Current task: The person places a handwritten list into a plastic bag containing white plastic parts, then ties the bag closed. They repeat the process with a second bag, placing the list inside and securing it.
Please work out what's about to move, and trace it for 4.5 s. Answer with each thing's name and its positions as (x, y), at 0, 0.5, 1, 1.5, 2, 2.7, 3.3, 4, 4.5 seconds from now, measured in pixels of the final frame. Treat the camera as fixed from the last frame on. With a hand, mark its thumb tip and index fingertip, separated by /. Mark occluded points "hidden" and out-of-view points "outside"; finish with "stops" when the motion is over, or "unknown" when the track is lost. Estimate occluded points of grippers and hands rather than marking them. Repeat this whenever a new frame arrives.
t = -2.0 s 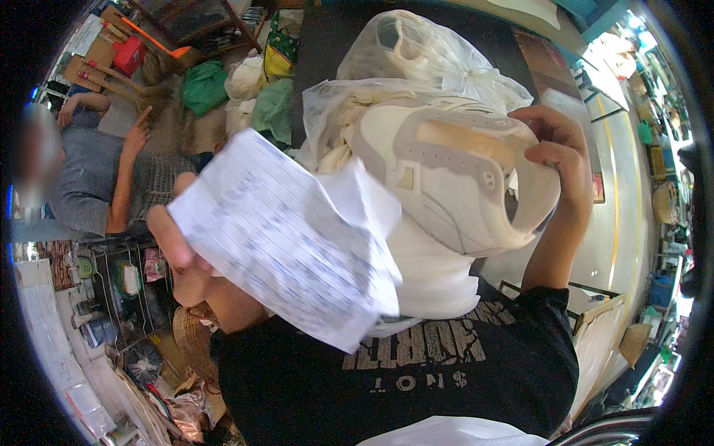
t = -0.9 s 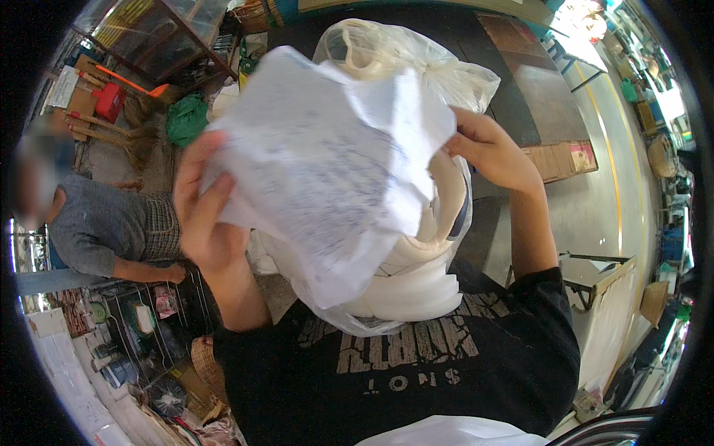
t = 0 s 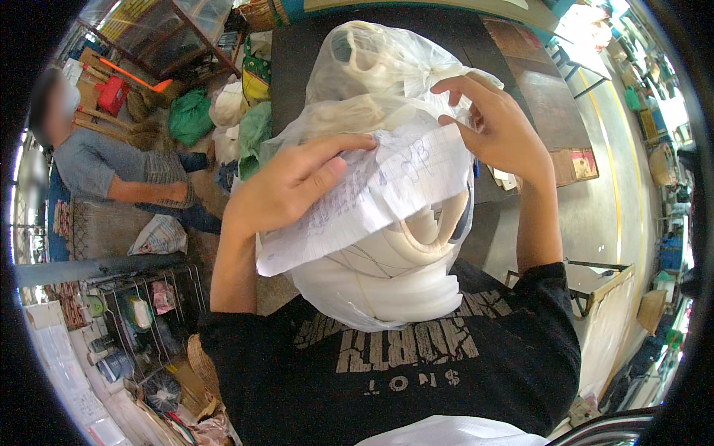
handwritten paper list: (366, 195) (370, 194) (337, 167) (325, 178) (354, 163) (371, 167) (365, 163) stops
open plastic bag of white shoe parts: (374, 229) (369, 227) (374, 218) (358, 221) (368, 221) (367, 220) (375, 216) (365, 224) (367, 221)
left hand: (346, 173)/(372, 141) (370, 184)/(385, 139) (339, 143)/(335, 117) (255, 173)/(253, 158) (283, 178)/(287, 161) (295, 157)/(307, 145) (242, 167)/(254, 147) (333, 350)/(348, 330) (374, 358)/(385, 332)
right hand: (455, 120)/(445, 104) (441, 87)/(440, 79) (459, 86)/(467, 83) (496, 283)/(487, 250) (467, 326)/(440, 298) (459, 258)/(473, 267) (468, 266)/(460, 257) (482, 290)/(476, 275) (458, 301)/(448, 267)

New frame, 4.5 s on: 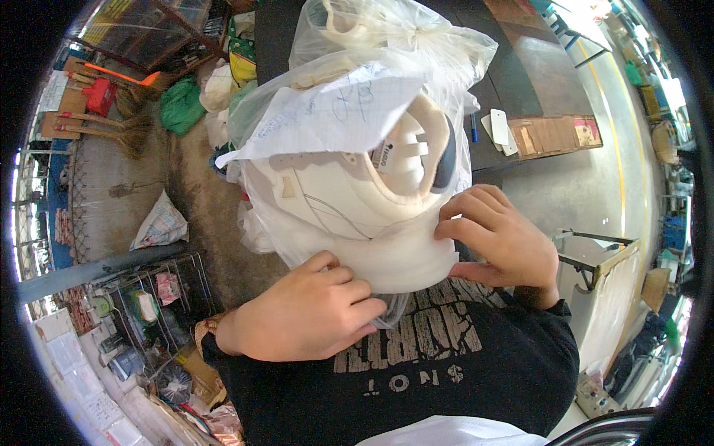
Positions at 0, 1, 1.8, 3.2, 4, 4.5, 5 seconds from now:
handwritten paper list: (332, 115) (332, 115) (342, 112) (311, 118) (287, 116) (251, 181) (235, 190)
open plastic bag of white shoe parts: (351, 187) (362, 184) (386, 189) (391, 173) (393, 130) (346, 165) (324, 154)
tied plastic bag of white shoe parts: (390, 39) (390, 39) (390, 39) (390, 39) (390, 39) (378, 31) (427, 35)
left hand: (368, 337)/(378, 308) (388, 305)/(386, 291) (300, 157)/(301, 110) (305, 106)/(309, 89) (266, 114)/(265, 117) (241, 179)/(238, 176) (243, 192)/(231, 188)
right hand: (458, 272)/(444, 235) (488, 272)/(500, 252) (472, 296)/(485, 261) (507, 234)/(524, 244) (491, 83)/(505, 102) (364, 28)/(377, 12) (447, 23)/(454, 34)

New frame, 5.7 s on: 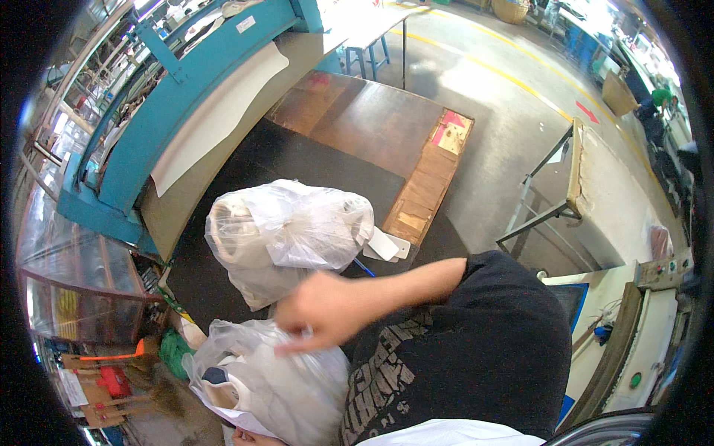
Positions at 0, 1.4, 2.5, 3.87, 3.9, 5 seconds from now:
handwritten paper list: (240, 418) (223, 402) (200, 390) (202, 413) (205, 410) (193, 415)
open plastic bag of white shoe parts: (273, 381) (267, 385) (236, 395) (243, 405) stops
left hand: (243, 421)/(239, 420) (220, 409)/(225, 410) (222, 411)/(206, 401) outside outside (179, 434)/(167, 420)
right hand: (288, 350)/(306, 324) (250, 333)/(284, 336) (245, 427)/(225, 412) (253, 433)/(224, 424) (257, 431)/(229, 421) (238, 417)/(205, 411)

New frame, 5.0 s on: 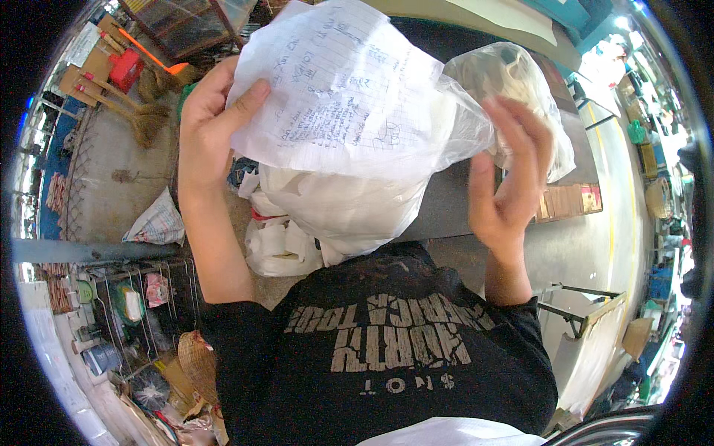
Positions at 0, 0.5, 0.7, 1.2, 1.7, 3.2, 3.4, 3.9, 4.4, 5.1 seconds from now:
handwritten paper list: (338, 91) (340, 69) (358, 76) (359, 114) (366, 122) stops
left hand: (264, 86)/(267, 60) (235, 22)/outside (202, 78)/outside (296, 94)/(309, 89) (309, 109)/(319, 102) (315, 111)/(316, 93) (311, 114)/(314, 93) (304, 117)/(313, 97) (305, 116)/(311, 95) (308, 115)/(311, 91)
right hand: (466, 154)/(484, 103) (427, 90)/(427, 79) (441, 86)/(435, 92) (425, 117)/(423, 127) (433, 130)/(430, 140) (439, 134)/(433, 143) stops

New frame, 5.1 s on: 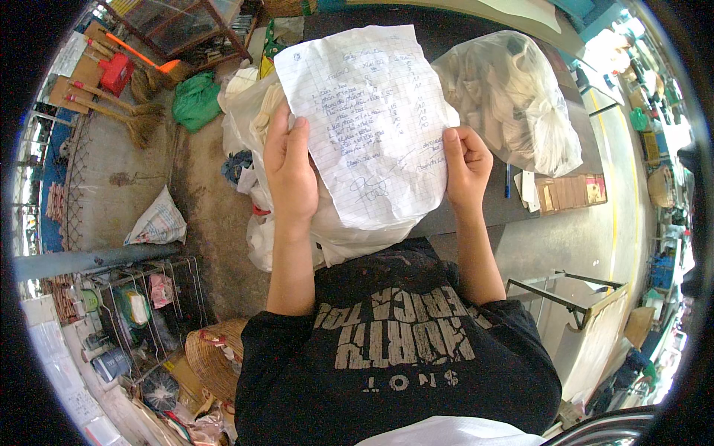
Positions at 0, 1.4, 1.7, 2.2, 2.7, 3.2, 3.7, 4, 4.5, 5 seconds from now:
handwritten paper list: (368, 125) (362, 127) (366, 130) (369, 132) (363, 135) (361, 139) (363, 140) (364, 137) (342, 144) (324, 146)
open plastic bag of white shoe parts: (340, 167) (340, 167) (340, 167) (340, 167) (340, 167) (340, 167) (340, 167) (340, 167) (340, 167) (346, 152)
tied plastic bag of white shoe parts: (510, 100) (506, 97) (507, 99) (509, 110) (514, 124) (517, 128) (517, 130) (514, 138) stops
left hand: (299, 119)/(301, 91) (293, 122)/(291, 94) (297, 123)/(295, 95) (301, 124)/(300, 94) (295, 126)/(292, 100) (288, 128)/(290, 100) (291, 128)/(291, 100) (290, 126)/(282, 94) (246, 107)/(222, 79) (251, 90)/(245, 85)

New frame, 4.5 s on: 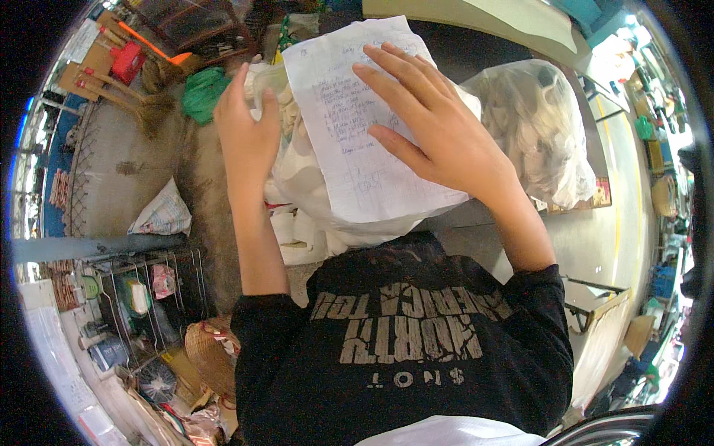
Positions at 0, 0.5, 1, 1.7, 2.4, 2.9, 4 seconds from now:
handwritten paper list: (370, 120) (347, 128) (365, 149) (390, 176) (379, 155) (363, 129) (392, 121)
open plastic bag of white shoe parts: (363, 151) (366, 139) (373, 146) (385, 171) (376, 154) stops
left hand: (271, 86)/(248, 59) (272, 75)/(266, 71) (279, 54)/(281, 62) (324, 59)/(320, 67) (289, 65)/(289, 64) (292, 125)/(294, 117) (342, 138)/(332, 118)
right hand: (376, 130)/(358, 74) (315, 147)/(303, 106) (331, 170)/(309, 131) (353, 186)/(338, 137) (350, 124)/(333, 92) (395, 112)/(404, 56) (440, 105)/(466, 69)

